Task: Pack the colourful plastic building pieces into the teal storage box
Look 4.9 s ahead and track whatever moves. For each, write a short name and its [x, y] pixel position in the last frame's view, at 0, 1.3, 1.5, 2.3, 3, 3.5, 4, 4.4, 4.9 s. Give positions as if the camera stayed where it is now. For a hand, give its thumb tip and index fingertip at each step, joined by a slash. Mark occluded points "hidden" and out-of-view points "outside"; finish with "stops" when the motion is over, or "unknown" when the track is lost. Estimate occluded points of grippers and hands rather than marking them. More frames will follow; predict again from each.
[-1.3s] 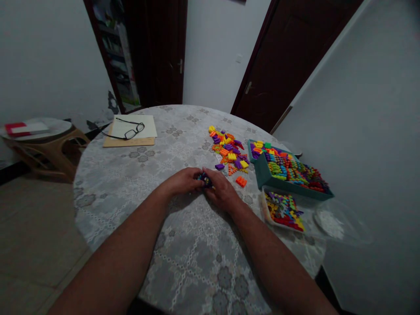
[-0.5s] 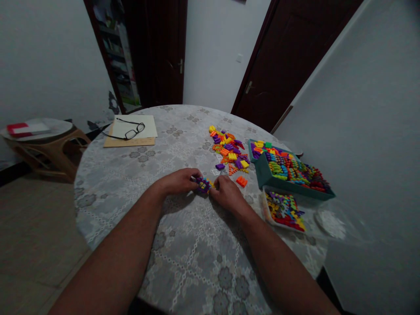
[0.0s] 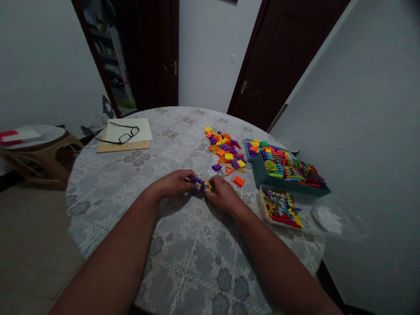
stack of purple and blue flat pieces: [199, 185] [207, 183] [207, 182] [207, 183] [215, 179] [318, 162] [319, 171] hidden hidden
left hand: [195, 189]/[196, 185] [199, 186]/[207, 178] [200, 186]/[207, 180] [202, 190]/[203, 187] [206, 182]/[206, 175] [201, 178]/[200, 176] [199, 179]/[197, 178] [202, 179]/[200, 179] [198, 179]/[199, 179]
right hand: [207, 193]/[209, 186] [215, 183]/[208, 176] [216, 184]/[207, 176] [219, 184]/[210, 177] [217, 184]/[217, 179] [318, 166]/[317, 162] [322, 171]/[321, 170] [249, 204]/[243, 196] [191, 218]/[189, 206]

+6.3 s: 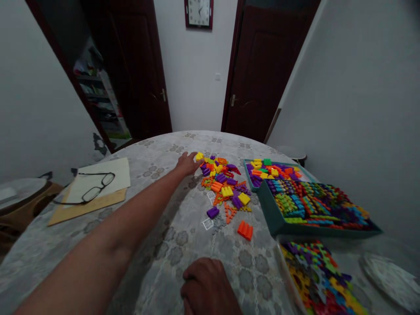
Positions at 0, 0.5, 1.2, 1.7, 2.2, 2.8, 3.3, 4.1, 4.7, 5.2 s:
pile of colourful plastic pieces: [222, 180] [222, 182] [225, 210] [223, 216] [225, 211] [226, 223] [228, 226] [225, 226] [220, 223] [222, 230]
left hand: [204, 161]/[197, 154] [223, 160]/[218, 161] [220, 196]/[220, 195] [236, 178]/[233, 168] [250, 174]/[245, 171] [240, 201]/[240, 203] [255, 220]/[256, 200] [251, 234]/[249, 215] [263, 222]/[261, 210] [239, 234]/[248, 223]

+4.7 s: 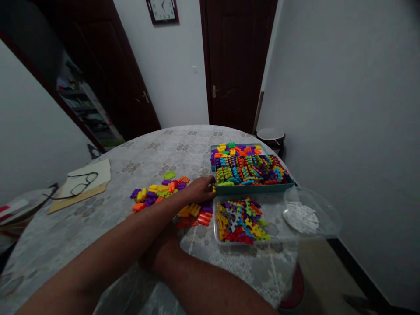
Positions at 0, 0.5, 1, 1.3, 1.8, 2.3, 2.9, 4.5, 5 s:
pile of colourful plastic pieces: [176, 198] [173, 203] [163, 211] [138, 216] stops
left hand: [214, 194]/[215, 186] [190, 204]/[200, 196] [157, 213]/[163, 197] [144, 217]/[147, 202] [151, 223]/[152, 208] [153, 223]/[154, 208] [150, 224]/[153, 207] [135, 216]/[133, 196] [146, 231]/[147, 214]

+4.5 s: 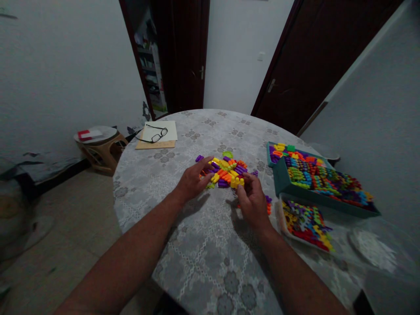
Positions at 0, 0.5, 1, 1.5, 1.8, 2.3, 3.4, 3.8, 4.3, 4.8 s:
stack of green and orange gear pieces: hidden hidden hidden hidden [208, 179] [214, 185] [205, 170] [207, 171] [208, 171] [214, 178]
left hand: [212, 176]/[214, 159] [207, 191]/[208, 177] [208, 190]/[207, 187] [206, 183]/[206, 184] [209, 177]/[208, 177] [214, 181]/[215, 180] [206, 170]/[209, 166] [208, 172]/[210, 166] [209, 173]/[212, 167] [213, 178]/[217, 175]
right hand: [239, 186]/[240, 177] [241, 186]/[239, 178] [240, 186]/[238, 179] [240, 186]/[240, 179] [238, 186]/[238, 179] [238, 186]/[237, 178] [306, 147]/[307, 142] [241, 168]/[236, 162] [241, 166]/[238, 166] [220, 180]/[217, 180]

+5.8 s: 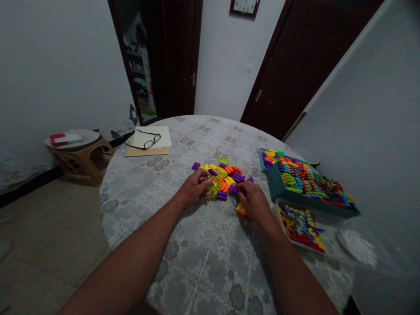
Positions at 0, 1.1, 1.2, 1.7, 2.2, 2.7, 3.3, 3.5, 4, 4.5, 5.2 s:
stack of green and orange gear pieces: [211, 184] [216, 186] [208, 179] [201, 174] [204, 176] [216, 185] [220, 188] [222, 189] [322, 170] [333, 186] [334, 191]
left hand: [215, 182]/[210, 178] [217, 189]/[217, 183] [211, 180]/[210, 175] [203, 173]/[201, 169] [204, 174]/[203, 172] [218, 188]/[218, 183] [220, 195]/[220, 187] [222, 196]/[221, 187] [207, 175]/[204, 174] [201, 171]/[198, 170] [204, 179]/[203, 172]
right hand: [240, 193]/[235, 188] [225, 189]/[223, 182] [225, 190]/[222, 182] [210, 206]/[206, 205] [209, 202]/[207, 202] [216, 192]/[214, 194] [220, 191]/[219, 180] [220, 194]/[218, 187] [319, 172]/[318, 171] [338, 188]/[343, 185] [241, 210]/[246, 196]

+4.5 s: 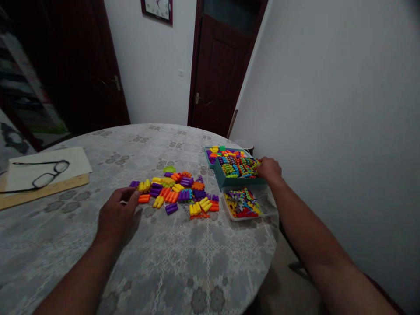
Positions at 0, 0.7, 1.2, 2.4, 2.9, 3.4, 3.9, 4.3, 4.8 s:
pile of colourful plastic pieces: [177, 192] [177, 192] [166, 193] [164, 189] stops
bunch of purple, yellow and orange tube blocks: hidden hidden hidden [177, 214] [180, 211] [187, 203] [188, 204] [183, 212] [218, 152]
left hand: [140, 192]/[137, 192] [148, 199]/[146, 192] [153, 202]/[151, 198] [169, 217]/[172, 204] [170, 214]/[172, 196] [170, 235]/[180, 206] [170, 218]/[173, 194] [177, 218]/[184, 198] [144, 198]/[145, 191]
right hand: [260, 166]/[263, 163] [195, 214]/[198, 199] [183, 218]/[175, 212] [177, 220]/[173, 211] [177, 218]/[178, 211] [185, 205]/[186, 195] [184, 205]/[185, 199] [176, 215]/[176, 204] [211, 155]/[215, 148]

